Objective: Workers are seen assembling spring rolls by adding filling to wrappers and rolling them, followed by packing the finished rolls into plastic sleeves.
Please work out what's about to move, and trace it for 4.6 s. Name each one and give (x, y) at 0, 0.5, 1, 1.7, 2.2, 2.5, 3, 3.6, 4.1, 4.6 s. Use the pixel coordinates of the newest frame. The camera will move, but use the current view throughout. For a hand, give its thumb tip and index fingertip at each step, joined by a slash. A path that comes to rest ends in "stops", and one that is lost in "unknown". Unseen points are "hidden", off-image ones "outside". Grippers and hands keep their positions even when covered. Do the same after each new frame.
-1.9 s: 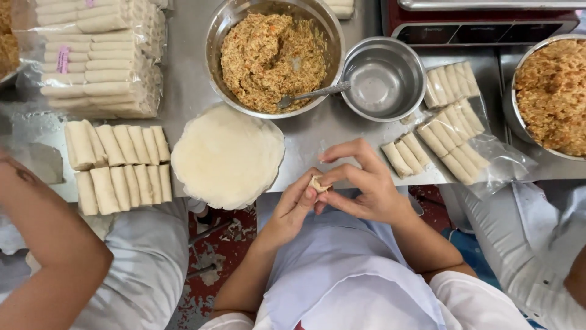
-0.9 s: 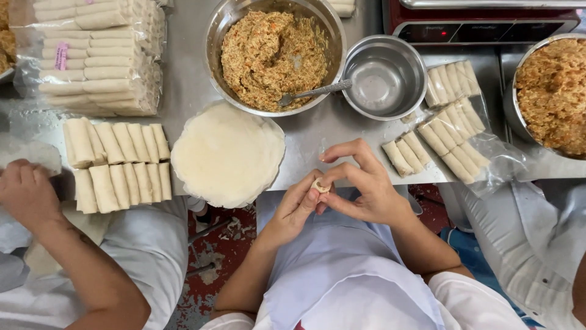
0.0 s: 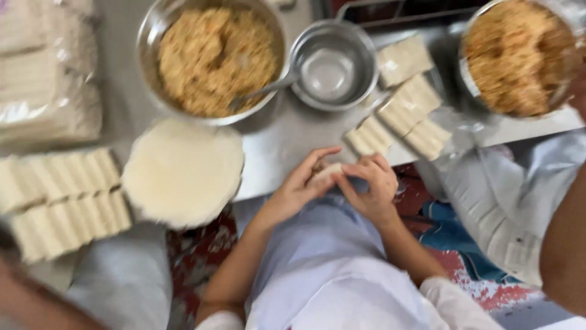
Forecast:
spring roll: (328, 172) (362, 166) (383, 132) stops
left hand: (333, 179)/(338, 151) (368, 169)/(367, 153) (342, 157)/(342, 151) (344, 210)/(348, 202) (294, 230)/(297, 212) (254, 238)/(249, 218) (246, 241)/(250, 231) (266, 235)/(272, 227) (272, 234)/(279, 226) (277, 233)/(284, 225)
right hand: (338, 174)/(343, 166) (368, 173)/(378, 158) (383, 137)/(396, 135) (377, 134)/(385, 122) (363, 225)/(350, 217) (389, 217)/(385, 206) (446, 140)/(462, 129) (482, 147)/(498, 141) (475, 144)/(490, 130) (488, 137)/(502, 123)

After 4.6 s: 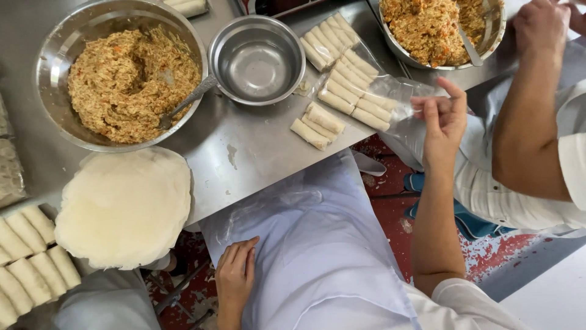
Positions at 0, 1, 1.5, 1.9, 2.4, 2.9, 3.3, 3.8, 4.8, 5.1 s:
clear plastic sleeve of spring rolls: (363, 92) (264, 153) (241, 177) (239, 179) (239, 179) (240, 179) (241, 179) (237, 179) (246, 178) (243, 177)
left hand: (252, 250)/(258, 239) (225, 238)/(224, 225) (266, 203)/(219, 162) (271, 203)/(221, 163) (272, 203)/(220, 162) (271, 202)/(220, 164) (271, 201)/(221, 165) (275, 199)/(239, 166) (252, 174)/(226, 143) (253, 174)/(226, 142)
right hand: (430, 98)/(439, 81) (302, 117)/(306, 117) (310, 154)/(306, 148) (284, 183)/(267, 172) (281, 192)/(271, 146) (277, 173)/(293, 137) (326, 161)/(342, 138) (350, 236)/(334, 224) (283, 144)/(283, 145) (337, 145)/(337, 154)

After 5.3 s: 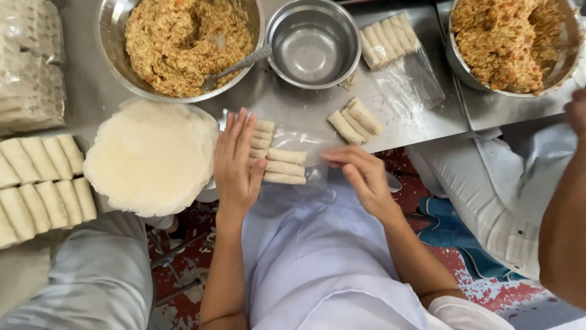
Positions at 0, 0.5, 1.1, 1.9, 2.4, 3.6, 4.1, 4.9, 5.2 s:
spring roll: (365, 116) (365, 116) (365, 116) (370, 120) (392, 133) (360, 161) (343, 163) (337, 166) (339, 167)
spring roll: (346, 129) (346, 129) (346, 129) (348, 135) (359, 139) (351, 169) (336, 173) (328, 173) (330, 175)
left hand: (268, 160)/(253, 116) (292, 191)/(258, 132) (294, 185)/(256, 131) (338, 143)/(342, 104) (360, 144)/(348, 132) (344, 161)/(357, 128) (329, 160)/(337, 142) (316, 160)/(327, 138) (314, 161)/(323, 139)
right hand: (345, 164)/(323, 158) (296, 174)/(293, 151) (344, 176)/(354, 144) (370, 130)/(376, 112) (387, 138)/(398, 121) (346, 178)/(361, 145) (351, 168)/(349, 151) (328, 198)/(338, 153) (332, 189)/(350, 157)

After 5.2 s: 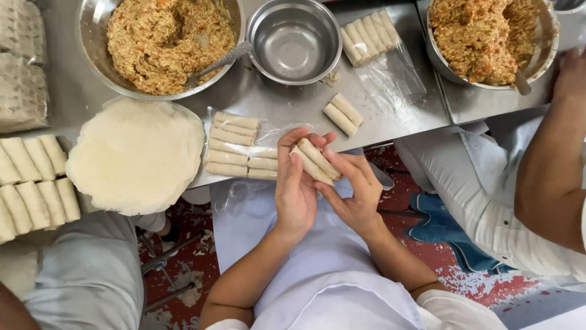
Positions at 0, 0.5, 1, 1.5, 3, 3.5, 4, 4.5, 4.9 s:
spring roll: (320, 159) (311, 161) (306, 160) (304, 165) (324, 182) (276, 188) (287, 188) (286, 191) (286, 185)
spring roll: (311, 167) (303, 172) (298, 171) (295, 174) (324, 168) (281, 176) (297, 180) (297, 181) (297, 175)
spring roll: (347, 109) (347, 109) (347, 109) (347, 109) (347, 109) (347, 109) (347, 109) (347, 103) (360, 121)
left hand: (294, 153)/(303, 131) (294, 150)/(294, 132) (286, 149)/(288, 131) (283, 150)/(287, 135) (319, 205)/(296, 140) (272, 173)/(257, 153) (289, 172)/(287, 164) (287, 172)/(279, 148) (290, 168)/(285, 146)
right hand: (315, 181)/(331, 149) (323, 181)/(319, 163) (327, 179)/(327, 169) (343, 175)/(325, 181) (328, 187)/(333, 161) (355, 138)/(357, 126) (343, 116)/(341, 106) (343, 118)/(344, 108) (360, 131)/(373, 113)

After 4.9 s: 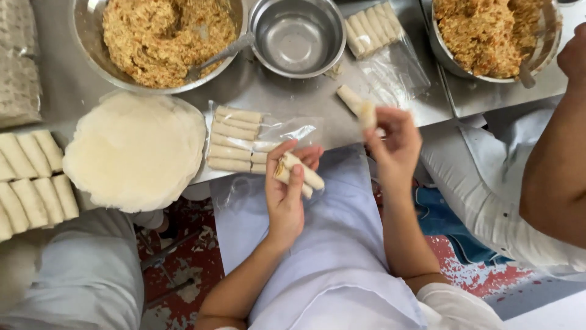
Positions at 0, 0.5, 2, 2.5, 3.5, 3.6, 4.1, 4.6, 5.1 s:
spring roll: (293, 182) (289, 184) (294, 177) (311, 178) (340, 159) (332, 156) (305, 144) (295, 147) (286, 137)
spring roll: (304, 171) (300, 174) (300, 166) (312, 166) (340, 151) (337, 146) (310, 136) (299, 140) (290, 129)
spring roll: (351, 100) (351, 100) (304, 156) (312, 157) (340, 143) (337, 138) (315, 130) (303, 133) (295, 123)
spring roll: (367, 116) (372, 94) (361, 91) stops
left hand: (297, 164)/(291, 142) (293, 167)/(290, 152) (293, 166)/(292, 131) (283, 162)/(294, 126) (324, 147)/(325, 144) (326, 148)/(322, 143) (305, 116)/(302, 116) (305, 111)/(302, 127) (302, 110)/(305, 119)
right hand: (367, 126)/(380, 108) (366, 92)/(370, 83) (294, 192)/(308, 140) (298, 181)/(309, 140) (331, 167)/(327, 137) (321, 160)/(321, 133) (298, 142)/(311, 120) (296, 159)/(298, 127) (292, 139)/(303, 117)

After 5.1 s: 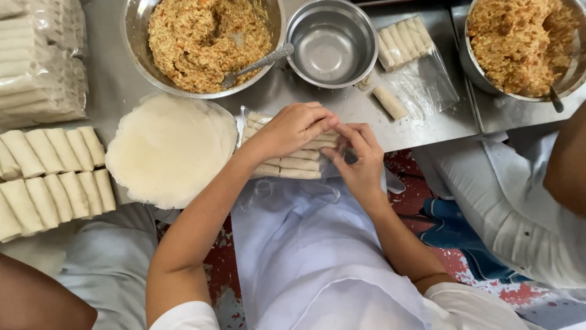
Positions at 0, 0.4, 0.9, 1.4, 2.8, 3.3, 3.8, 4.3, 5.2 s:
clear plastic sleeve of spring rolls: (283, 147) (282, 148) (289, 149) (283, 141) (283, 139) (470, 43) outside outside outside
left hand: (338, 121)/(337, 129) (339, 123)/(341, 131) (281, 134)/(270, 101) (271, 135)/(252, 101) (252, 125)/(245, 93) (292, 117)/(303, 111) (296, 109)/(305, 105) (295, 111)/(305, 108) (294, 115)/(305, 109)
right hand: (322, 147)/(334, 127) (339, 144)/(341, 137) (351, 142)/(333, 137) (346, 139)/(327, 130) (326, 149)/(322, 147) outside outside outside outside

